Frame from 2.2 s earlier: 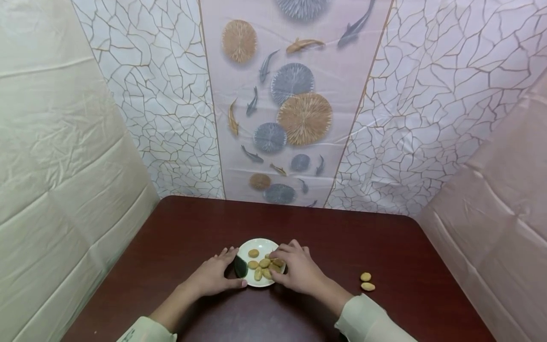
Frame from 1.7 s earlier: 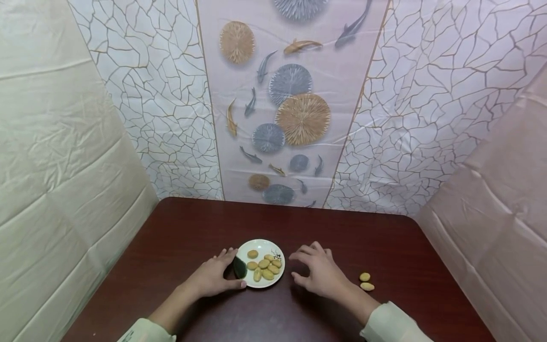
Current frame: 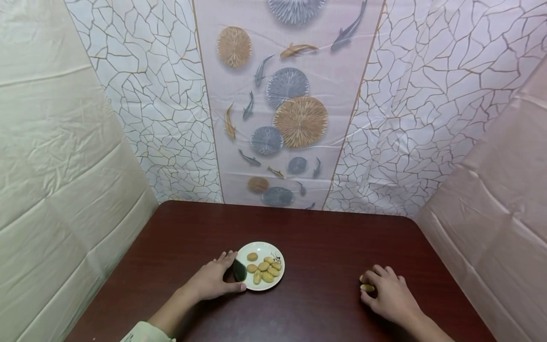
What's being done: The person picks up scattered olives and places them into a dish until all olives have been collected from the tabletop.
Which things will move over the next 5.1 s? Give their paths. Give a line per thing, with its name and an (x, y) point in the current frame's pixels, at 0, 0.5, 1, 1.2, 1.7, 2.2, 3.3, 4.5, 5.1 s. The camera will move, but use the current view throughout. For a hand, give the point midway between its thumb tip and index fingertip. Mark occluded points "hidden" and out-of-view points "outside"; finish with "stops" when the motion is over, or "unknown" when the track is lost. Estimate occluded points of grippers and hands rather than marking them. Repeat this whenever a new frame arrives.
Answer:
yellow oval olive: (367, 287) (364, 286) (350, 280) (342, 276) (321, 272) (302, 267) (282, 258) (274, 256) (274, 256)
right hand: (364, 288) (363, 288) (351, 280) (344, 276) (322, 271) (305, 267) (287, 258) (279, 253) (289, 259)

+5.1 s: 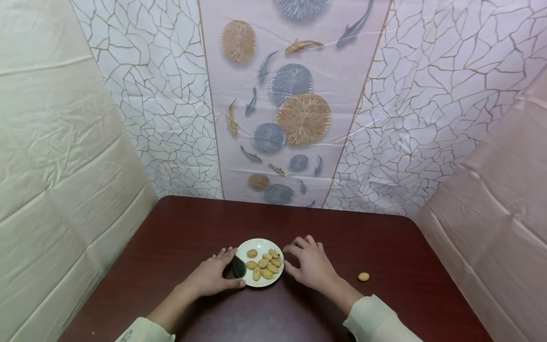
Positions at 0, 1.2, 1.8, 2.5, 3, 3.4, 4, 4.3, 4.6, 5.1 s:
yellow oval olive: (363, 276) (363, 276) (363, 276) (365, 276) (350, 268) (329, 261) (299, 253) (289, 252) (280, 250) (268, 249)
right hand: (289, 256) (354, 268) (360, 274) (362, 276) (350, 269) (330, 261) (301, 254) (292, 253) (282, 251) (270, 251)

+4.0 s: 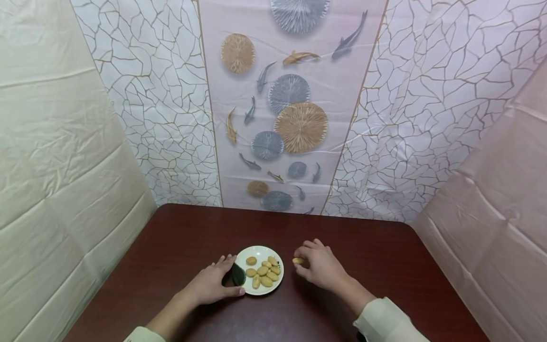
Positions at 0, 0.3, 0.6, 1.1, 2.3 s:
yellow oval olive: (298, 260) (289, 259) (280, 257) (268, 256) hidden
right hand: (301, 261) (291, 260) (281, 258) (270, 258) (265, 257)

